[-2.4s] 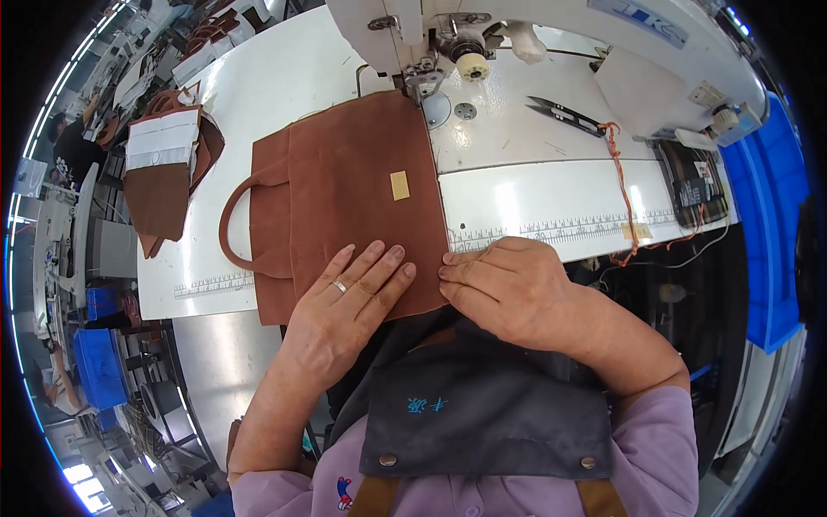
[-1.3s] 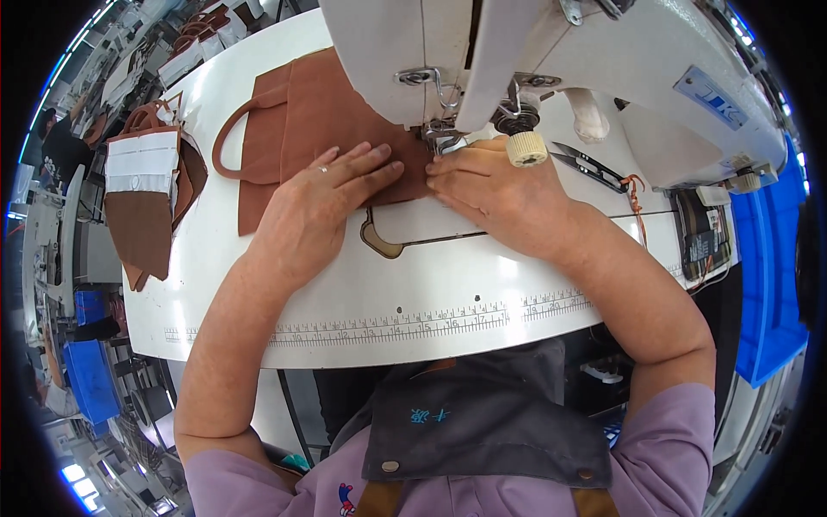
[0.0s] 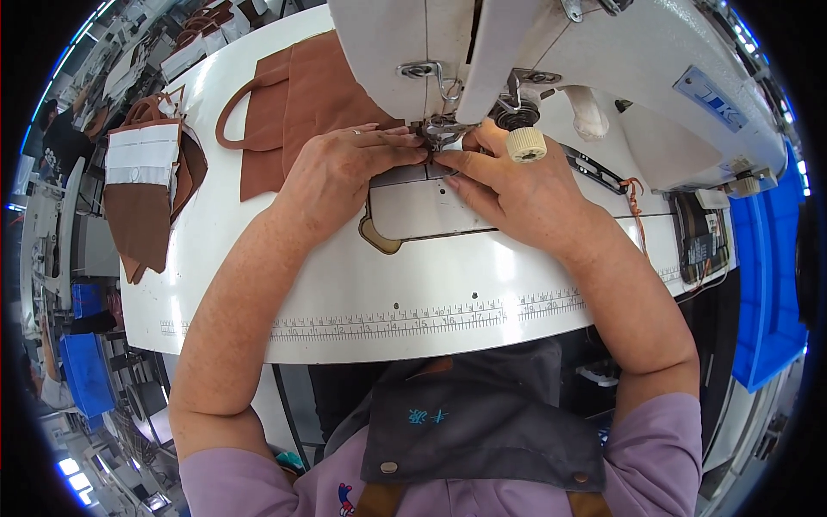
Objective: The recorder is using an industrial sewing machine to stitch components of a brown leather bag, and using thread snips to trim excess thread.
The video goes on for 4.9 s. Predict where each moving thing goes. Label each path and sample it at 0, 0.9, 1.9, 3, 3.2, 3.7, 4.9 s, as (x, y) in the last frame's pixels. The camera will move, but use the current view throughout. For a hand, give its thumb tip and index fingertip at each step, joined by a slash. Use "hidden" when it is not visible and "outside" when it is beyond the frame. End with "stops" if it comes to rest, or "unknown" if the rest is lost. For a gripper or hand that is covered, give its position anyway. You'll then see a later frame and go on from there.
brown leather bag panel with handle: (317, 110) (293, 159) (291, 159) (328, 256) (333, 258) (340, 262) (331, 242)
left hand: (370, 158)/(421, 147) (371, 197)/(420, 159) (385, 180)/(421, 149) (420, 198)/(418, 150) (418, 188)/(418, 144) (404, 178)/(413, 160) (358, 184)/(373, 161)
right hand: (453, 182)/(448, 162) (454, 178)/(451, 166) (460, 168)/(458, 156) (458, 181)/(450, 164) (458, 177)/(453, 160) (458, 252)/(452, 226) (409, 227)/(411, 214)

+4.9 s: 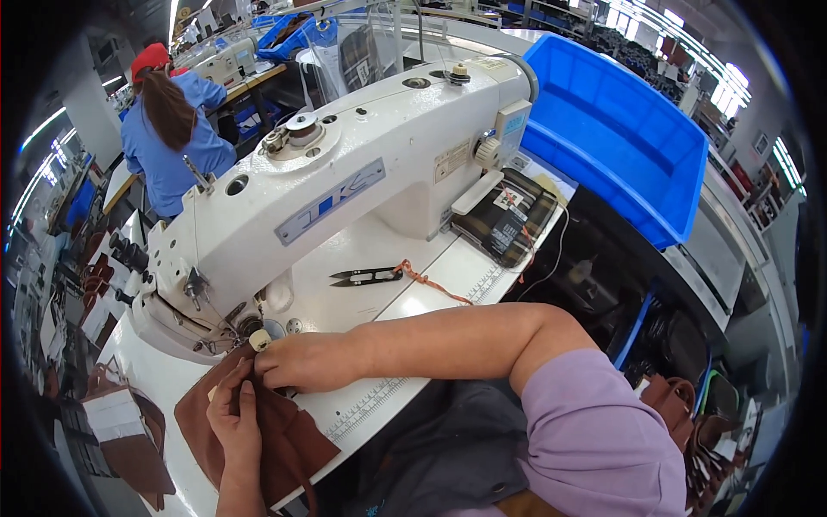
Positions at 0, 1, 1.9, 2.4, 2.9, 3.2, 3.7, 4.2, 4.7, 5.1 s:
brown leather bag panel with handle: (252, 427) (253, 426) (251, 424) (244, 412) (243, 412) (242, 412) (241, 408) (232, 394) stops
left hand: (245, 385)/(245, 365) (291, 399)/(277, 369) (298, 400)/(279, 363) (282, 386)/(283, 369) (287, 391)/(278, 369) (289, 394)/(276, 371) (286, 389)/(276, 367) (271, 365)/(263, 347) (272, 365)/(259, 346) (275, 376)/(275, 359)
right hand: (287, 393)/(283, 385) (316, 386)/(311, 379) (327, 385)/(329, 377) (316, 363)/(317, 357) (308, 361)/(297, 355) (309, 364)/(301, 360) (308, 366)/(297, 360) (302, 357)/(288, 343) (303, 347)/(290, 338) (316, 381)/(300, 373)

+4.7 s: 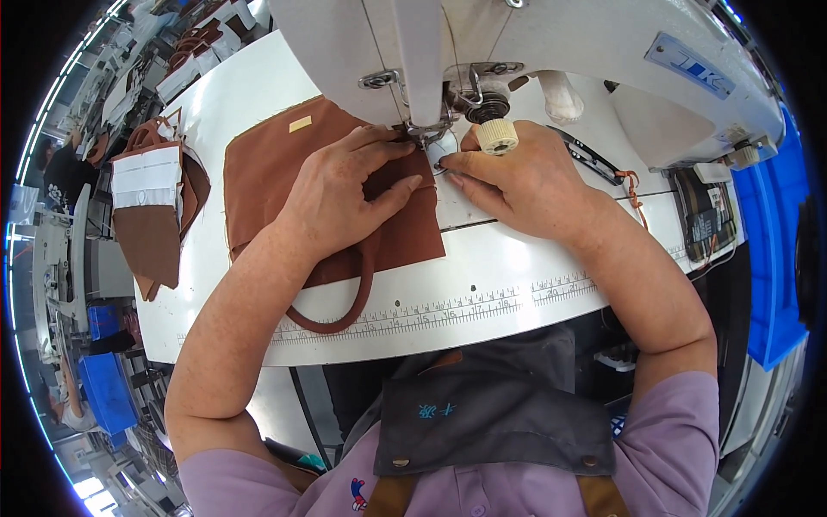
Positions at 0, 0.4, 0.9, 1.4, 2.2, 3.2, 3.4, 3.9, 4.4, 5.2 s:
brown leather bag panel with handle: (328, 194) (324, 194) (325, 195) (324, 196) (320, 172) (320, 169) (317, 167) (318, 163) (319, 162) (314, 274)
left hand: (407, 181)/(402, 150) (406, 197)/(418, 177) (402, 199)/(414, 185) (405, 234)/(415, 188) (400, 200)/(411, 158) (403, 187)/(407, 142) (402, 182)/(403, 141) (405, 180)/(402, 142) (399, 187)/(402, 147) (390, 369)/(398, 313)
right hand: (462, 182)/(452, 162) (455, 231)/(441, 211) (453, 223)/(453, 205) (460, 223)/(447, 200) (454, 199)/(443, 171) (455, 193)/(447, 172) (454, 191)/(445, 167) (493, 95)/(484, 106) (485, 96)/(475, 119) (463, 127)/(473, 133)

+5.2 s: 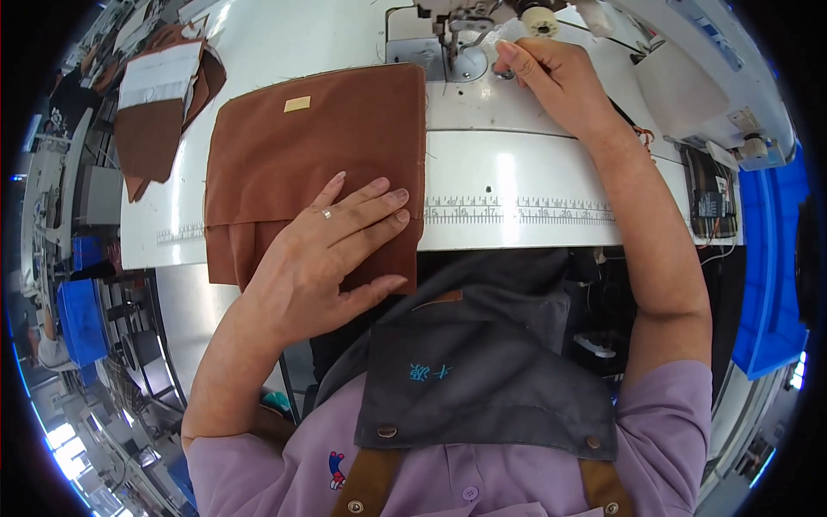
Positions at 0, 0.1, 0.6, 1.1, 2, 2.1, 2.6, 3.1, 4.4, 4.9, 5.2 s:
brown leather bag panel with handle: (317, 181) (315, 186) (318, 192) (325, 159) (225, 95) (208, 100) (170, 148) (108, 364) (238, 423) (205, 441) (205, 441)
left hand: (384, 280)/(404, 214) (370, 292)/(373, 225) (223, 320)/(202, 306) (348, 264)/(338, 236) (81, 153)/(90, 153) (58, 161)/(73, 160) (26, 226)/(51, 204) (63, 406)/(70, 391) (227, 434)/(214, 436) (202, 407)/(184, 409) (175, 314)/(155, 299)
right hand: (497, 53)/(502, 67) (495, 57)/(502, 70) (494, 67)/(503, 74) (479, 117)/(474, 99) (484, 129)/(463, 90) (482, 127)/(463, 93) (491, 110)/(483, 97) (527, 63)/(522, 63) (540, 42)/(545, 37) (520, 42)/(528, 36) (523, 68)/(515, 60)

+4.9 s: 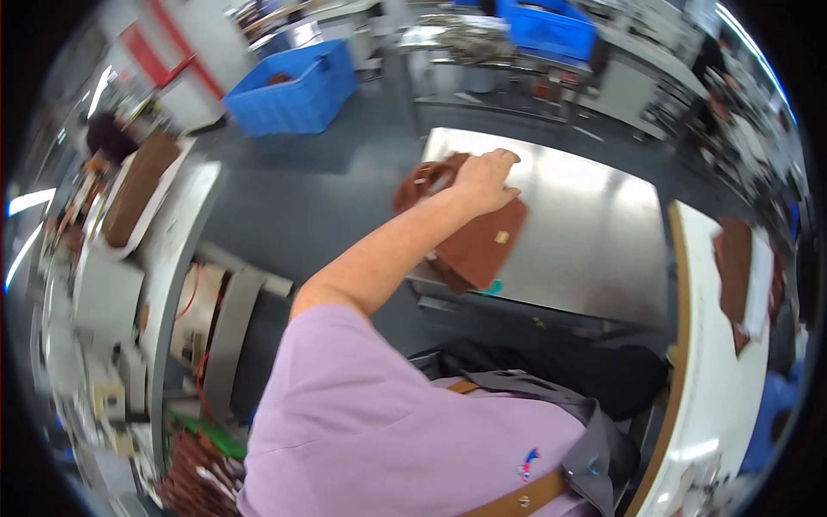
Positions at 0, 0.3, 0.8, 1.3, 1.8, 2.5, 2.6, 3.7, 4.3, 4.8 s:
brown leather bag panel with handle: hidden hidden hidden hidden hidden hidden hidden (778, 216) (715, 373) (687, 423)
stack of brown bag panels: (746, 282) (746, 282) (746, 282) (731, 265) (738, 275) (739, 278) (741, 276) (737, 290) (732, 273) (732, 273)
left hand: (516, 192)/(515, 163) (667, 287)/(679, 266) (725, 389)/(739, 381) (743, 307)/(752, 280) (767, 236)/(766, 247) (738, 358)/(749, 321) (738, 357)/(748, 321) (773, 215)/(764, 224) (736, 288)/(733, 305) (705, 368)/(705, 358)
right hand: (680, 510)/(679, 512) (670, 513)/(674, 508) (657, 510)/(664, 506) (658, 512)/(665, 506) (659, 513)/(665, 508) (723, 358)/(727, 351) (724, 359)/(728, 351) (717, 340)/(730, 329) (735, 431)/(730, 397) (681, 477)/(683, 459)

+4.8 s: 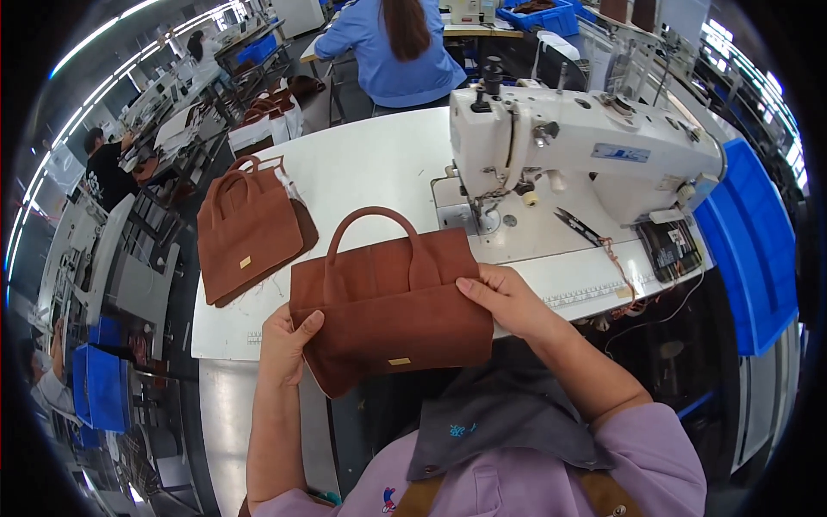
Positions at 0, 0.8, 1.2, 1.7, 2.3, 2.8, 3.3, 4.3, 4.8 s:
brown leather bag panel with handle: (390, 308) (448, 335) (429, 320) (406, 309) (412, 310) (415, 311) (416, 291) (412, 286) (421, 287)
black thread snips: (580, 227) (580, 227) (580, 227) (580, 227) (580, 227) (580, 227) (579, 229) (508, 236) (498, 249)
left hand: (322, 313)/(320, 294) (360, 351)/(348, 321) (345, 328)/(344, 309) (310, 289)/(317, 300) (308, 281)/(306, 277) (437, 300)/(433, 265) (498, 279)/(489, 252) (472, 260)/(467, 248) (461, 267)/(461, 259)
right hand: (461, 279)/(439, 278) (534, 319)/(523, 331) (510, 305)/(500, 313) (480, 291)/(493, 299) (483, 305)/(485, 288) (523, 279)/(524, 249) (579, 243)/(584, 222) (507, 230)/(509, 225) (496, 246)/(492, 238)

